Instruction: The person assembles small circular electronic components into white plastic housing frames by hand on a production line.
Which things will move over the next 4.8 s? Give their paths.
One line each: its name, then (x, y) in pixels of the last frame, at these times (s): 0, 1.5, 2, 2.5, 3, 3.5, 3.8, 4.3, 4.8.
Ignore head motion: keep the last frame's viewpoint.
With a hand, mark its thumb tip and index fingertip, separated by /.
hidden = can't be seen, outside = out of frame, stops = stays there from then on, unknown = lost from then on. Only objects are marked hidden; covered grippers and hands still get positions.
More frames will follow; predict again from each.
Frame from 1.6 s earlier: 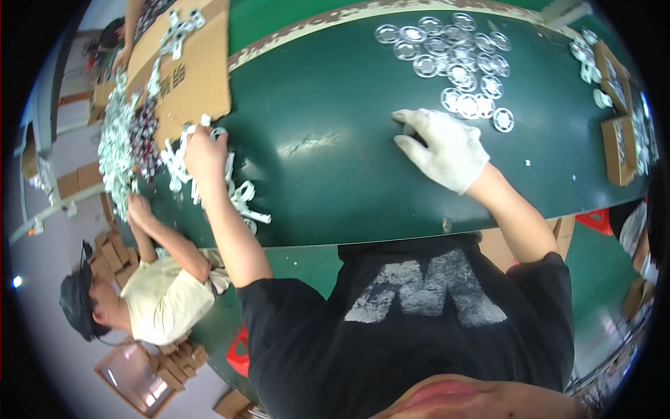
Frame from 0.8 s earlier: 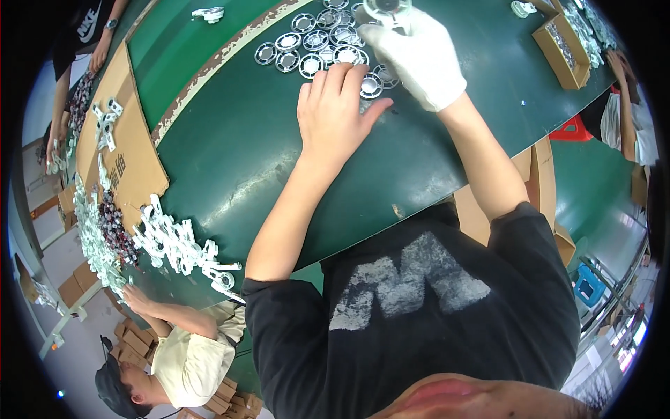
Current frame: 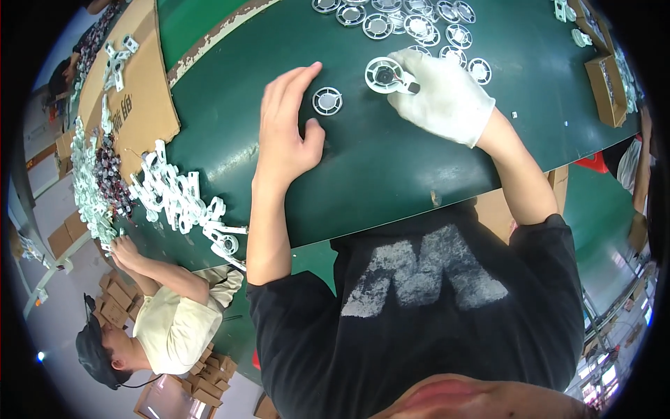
white plastic housing frame: (392, 76) (386, 119) (359, 127) hidden hidden hidden hidden hidden hidden
round silver spoked cap: (327, 101) (379, 123) (357, 135) hidden hidden hidden hidden hidden hidden
white plastic housing frame: hidden hidden hidden hidden (139, 174) (132, 139) (390, 32) outside (393, 53)
round silver spoked cap: (418, 53) (418, 53) (418, 53) (418, 53) (418, 53) (418, 53) (411, 63) (400, 80) (341, 88)
left hand: (317, 116)/(326, 72) (367, 142)/(377, 100) (373, 135)/(373, 106) (197, 20)/(206, 14) (147, 162)/(139, 177) (141, 153)/(131, 151) (392, 96)/(395, 68) (407, 90)/(402, 56) (349, 102)/(337, 91)
right hand: (397, 89)/(389, 71) (368, 137)/(371, 131) (356, 142)/(365, 125) (370, 101)/(360, 75) (372, 111)/(364, 95) (365, 115)/(357, 102) (400, 44)/(370, 45) (429, 11)/(425, 35) (387, 69)/(413, 93)

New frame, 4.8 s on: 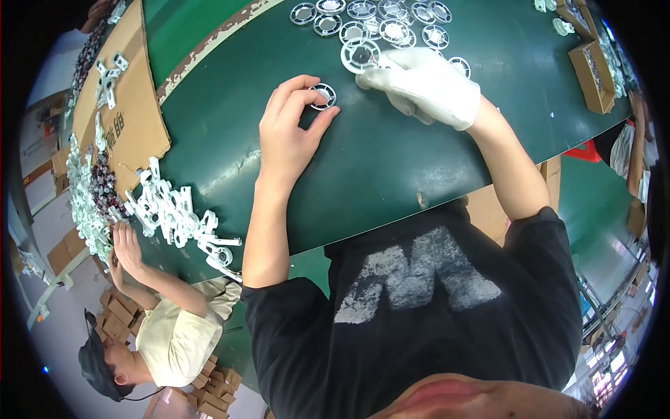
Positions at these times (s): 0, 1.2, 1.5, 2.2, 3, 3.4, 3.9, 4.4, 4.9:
white plastic housing frame: (371, 59) (368, 119) (369, 118) (368, 115) (343, 128) (347, 140) (224, 15) hidden hidden
round silver spoked cap: (322, 96) (347, 116) (348, 116) (354, 116) (339, 137) (342, 147) (204, 29) hidden hidden
left hand: (332, 109)/(319, 100) (366, 137)/(345, 114) (365, 138)/(344, 117) (364, 139)/(343, 118) (363, 139)/(357, 104) (367, 161)/(364, 113) (193, 23)/(207, 22) (174, 118)/(169, 128) (187, 166)/(176, 166)
right hand: (365, 75)/(392, 97) (379, 145)/(390, 148) (379, 144)/(391, 148) (348, 137)/(361, 148) (348, 138)/(354, 123) (345, 149)/(347, 129) (342, 118)/(334, 82) (352, 123)/(340, 96) (351, 117)/(342, 98)

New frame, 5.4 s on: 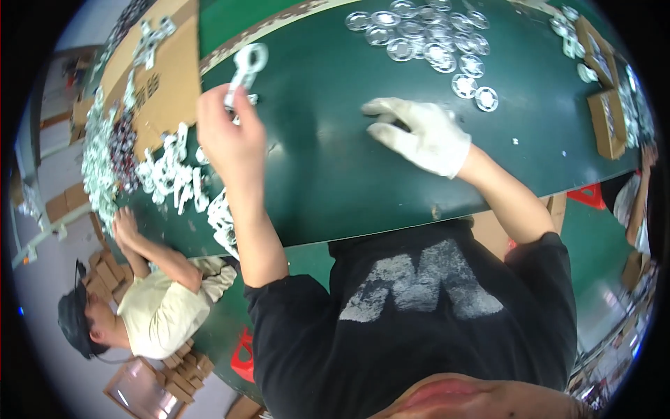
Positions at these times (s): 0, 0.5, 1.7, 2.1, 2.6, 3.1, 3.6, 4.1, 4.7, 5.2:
white plastic housing frame: (245, 72) (489, 37) (392, 114) (392, 117) (398, 129) (378, 128) (381, 116) hidden hidden hidden
round silver spoked cap: hidden hidden (373, 111) (372, 115) (387, 132) (373, 135) (364, 108) hidden hidden hidden
white plastic housing frame: hidden (235, 103) (235, 103) (235, 103) (235, 103) (235, 103) (235, 103) (235, 103) (280, 88) (420, 61)
left hand: (245, 90)/(241, 89) (406, 68)/(402, 33) (391, 130)/(375, 91) (391, 129)/(375, 91) (398, 150)/(388, 109) (392, 135)/(394, 110) (355, 93)/(364, 97) (226, 17)/(236, 12) (257, 72)/(257, 70) (366, 60)/(365, 50)
right hand: (378, 130)/(372, 108) (476, 32)/(462, 27) (395, 116)/(396, 98) (390, 122)/(391, 101) (385, 142)/(399, 148) (373, 146)/(374, 128) (369, 142)/(374, 133) (377, 131)/(367, 127) (376, 128)/(372, 106) (409, 81)/(414, 57)

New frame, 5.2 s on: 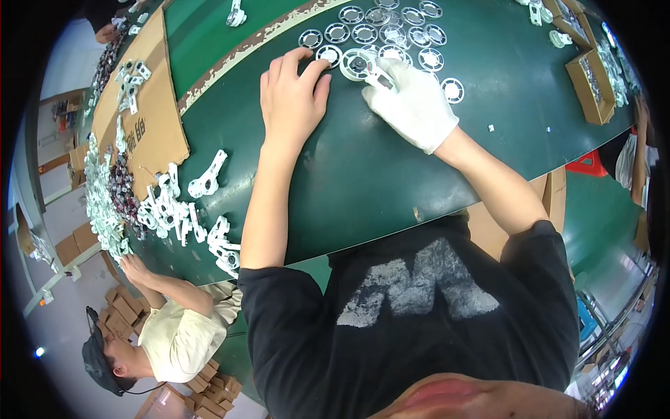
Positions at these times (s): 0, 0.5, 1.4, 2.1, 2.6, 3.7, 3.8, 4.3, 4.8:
white plastic housing frame: (367, 70) (359, 94) (353, 124) (352, 123) (343, 144) hidden hidden hidden hidden
round silver spoked cap: (329, 56) (316, 117) (340, 123) (348, 135) (340, 153) hidden hidden hidden hidden
white plastic housing frame: (208, 175) (208, 175) (208, 175) (208, 175) (208, 175) (208, 175) (208, 175) (214, 154) (325, 106)
left hand: (327, 76)/(323, 66) (320, 130)/(317, 102) (342, 141)/(341, 114) (347, 145)/(345, 120) (353, 157)/(359, 128) (169, 79)/(172, 67) (177, 96)/(180, 87) (224, 153)/(213, 142) (337, 109)/(349, 84)
right hand: (368, 90)/(372, 64) (375, 104)/(369, 82) (369, 129)/(360, 109) (343, 138)/(367, 155) (342, 162)/(354, 151) (339, 147)/(335, 163) (342, 145)/(338, 160) (341, 149)/(335, 159) (348, 100)/(336, 112)

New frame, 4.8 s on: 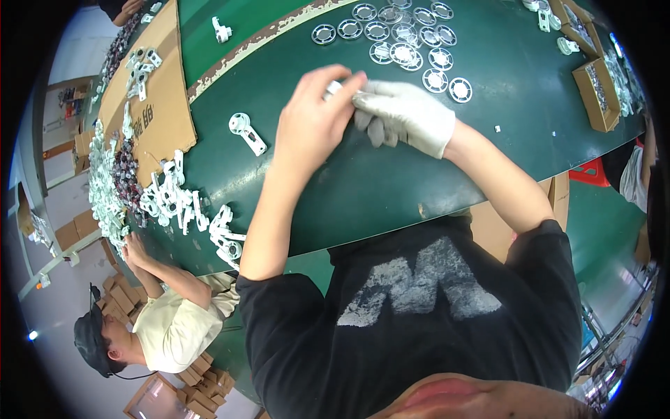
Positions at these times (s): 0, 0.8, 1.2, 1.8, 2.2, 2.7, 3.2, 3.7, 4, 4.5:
white plastic housing frame: (339, 91) (361, 86) (352, 108) (346, 109) (371, 113) (358, 121) (311, 88) hidden hidden hidden
round silver spoked cap: (323, 35) (316, 104) (344, 112) (345, 112) (373, 123) (356, 139) (288, 93) hidden hidden hidden
white plastic housing frame: (247, 133) (247, 133) (247, 133) (247, 133) (247, 133) (247, 133) (247, 133) (247, 133) (260, 131) (399, 41)
left hand: (348, 102)/(361, 77) (329, 118)/(315, 88) (342, 127)/(338, 94) (350, 127)/(339, 90) (358, 138)/(365, 103) (366, 138)/(370, 113) (286, 71)/(298, 80) (221, 59)/(219, 56) (262, 111)/(250, 110) (349, 45)/(351, 29)
right hand: (359, 92)/(347, 104) (374, 95)/(370, 79) (372, 114)/(367, 93) (366, 120)/(364, 99) (357, 138)/(369, 137) (355, 147)/(373, 134) (355, 144)/(356, 136) (356, 152)/(351, 140) (352, 149)/(349, 131) (371, 68)/(381, 46)

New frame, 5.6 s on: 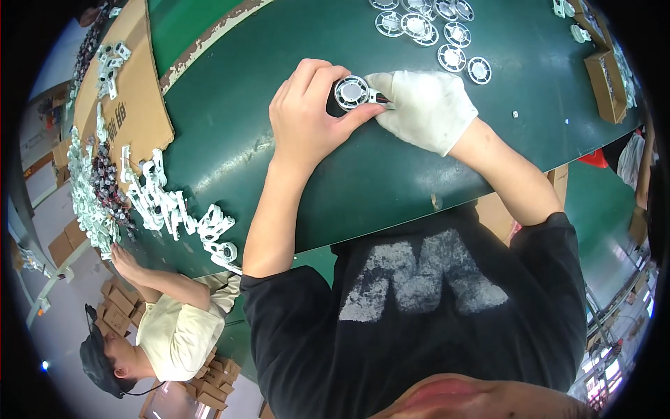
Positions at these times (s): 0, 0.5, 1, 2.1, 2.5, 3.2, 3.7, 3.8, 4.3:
round silver spoked cap: (352, 92) (353, 91) (353, 86) (352, 88) (353, 96) (302, 68) (318, 67) stops
left hand: (376, 106)/(346, 76) (361, 109)/(350, 72) (365, 105)/(349, 63) (369, 105)/(348, 61) (367, 109)/(346, 72) (308, 76)/(296, 70) (350, 101)/(346, 75) (356, 103)/(353, 82) (354, 106)/(354, 88)
right hand: (381, 102)/(374, 86) (375, 94)/(370, 76) (375, 90)/(373, 71) (372, 98)/(373, 72) (374, 114)/(375, 107) (366, 110)/(372, 101) (369, 112)/(377, 99) (368, 113)/(377, 100) (370, 119)/(377, 106)

